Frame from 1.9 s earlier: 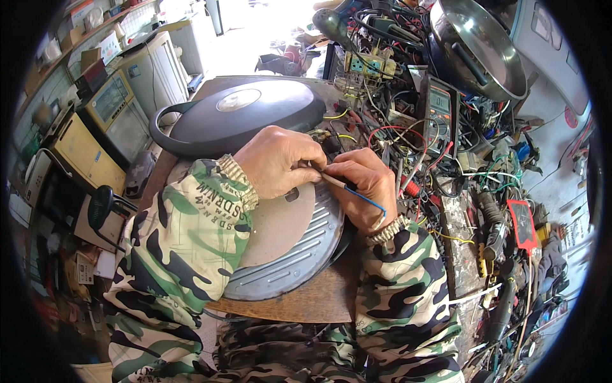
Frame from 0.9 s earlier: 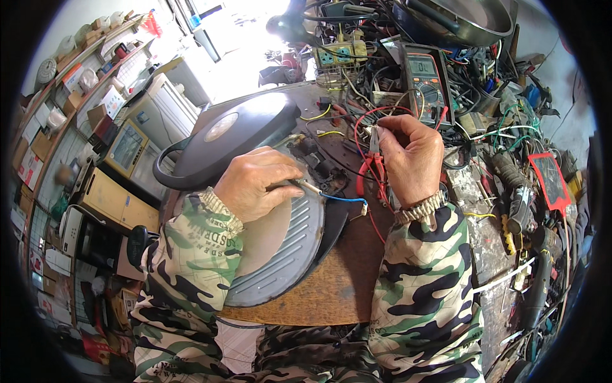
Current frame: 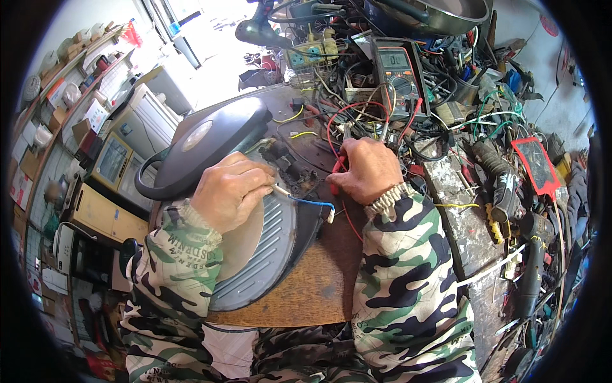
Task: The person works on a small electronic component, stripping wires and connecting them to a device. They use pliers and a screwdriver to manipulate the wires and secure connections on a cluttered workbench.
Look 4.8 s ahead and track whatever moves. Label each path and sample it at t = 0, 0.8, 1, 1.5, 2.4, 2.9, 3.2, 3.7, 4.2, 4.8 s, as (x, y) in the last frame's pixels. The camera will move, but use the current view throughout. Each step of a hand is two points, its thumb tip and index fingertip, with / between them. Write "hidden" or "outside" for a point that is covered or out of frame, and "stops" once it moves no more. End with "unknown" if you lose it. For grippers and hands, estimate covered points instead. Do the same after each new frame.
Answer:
blue wire with beige insulating sleeve: (286, 193) (288, 197) (292, 196) (293, 195) (271, 184) (269, 183) (274, 186) (300, 198) (290, 203) (291, 203)
red-handled screwdriver: (376, 163) (376, 163) (376, 163) (376, 163) (376, 163) (376, 163) (376, 163) (376, 163) (376, 163) (388, 159)
left hand: (264, 189)/(266, 184) (261, 192)/(263, 182) (268, 192)/(268, 180) (268, 192)/(269, 180) (227, 170)/(237, 165) (243, 179)/(248, 168) (264, 190)/(269, 176) (271, 187)/(276, 175) (266, 187)/(269, 179) (260, 183)/(271, 174)
right hand: (332, 177)/(349, 158) (324, 164)/(322, 162) (330, 164)/(329, 164) (298, 160)/(294, 154) (284, 183)/(279, 175) (281, 184)/(280, 177) (284, 187)/(278, 181) (320, 147)/(313, 138) (399, 144)/(402, 141) (397, 165)/(404, 157)

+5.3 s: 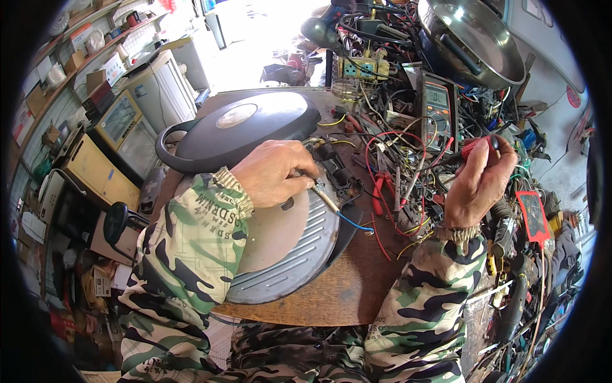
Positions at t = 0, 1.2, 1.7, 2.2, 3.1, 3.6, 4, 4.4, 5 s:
blue wire with beige insulating sleeve: (329, 203) (320, 185) (321, 188) (324, 187) (317, 189) (319, 189) (317, 191) stops
red-handled screwdriver: (471, 149) (342, 196) (341, 197) (344, 197) (339, 201) (340, 200) (338, 201) stops
right hand: (483, 141)/(486, 136) (334, 203)/(343, 193) (329, 202)/(335, 188) (333, 201)/(337, 188) (326, 201)/(332, 191) (327, 201)/(332, 191) (323, 203)/(329, 191) (318, 207)/(324, 196) (319, 206)/(326, 201)

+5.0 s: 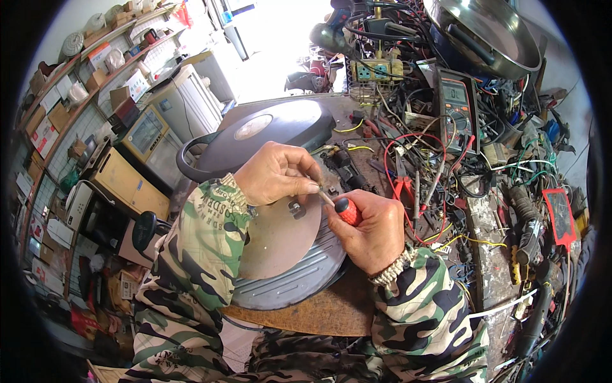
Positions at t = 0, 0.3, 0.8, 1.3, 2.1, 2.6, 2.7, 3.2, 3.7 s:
blue wire with beige insulating sleeve: (326, 198) (317, 201) (337, 201) (354, 203) (351, 206) (353, 206) (353, 206) (347, 214) (349, 213)
red-handled screwdriver: (348, 211) (335, 216) (357, 204) (434, 143) (358, 129) (354, 131) (353, 133) (354, 136) (361, 132)
left hand: (313, 188)/(317, 180) (307, 190)/(312, 180) (324, 190)/(329, 188) (335, 188)/(340, 182) (329, 189)/(332, 185) (331, 187)/(333, 185) (330, 187)/(332, 186) (333, 186)/(331, 188) (326, 188)/(335, 186)
right hand: (330, 214)/(338, 209) (321, 215)/(328, 211) (343, 212)/(357, 212) (397, 136)/(414, 132) (329, 134)/(336, 103) (326, 135)/(338, 113) (324, 136)/(338, 116) (324, 136)/(339, 123) (329, 131)/(345, 118)

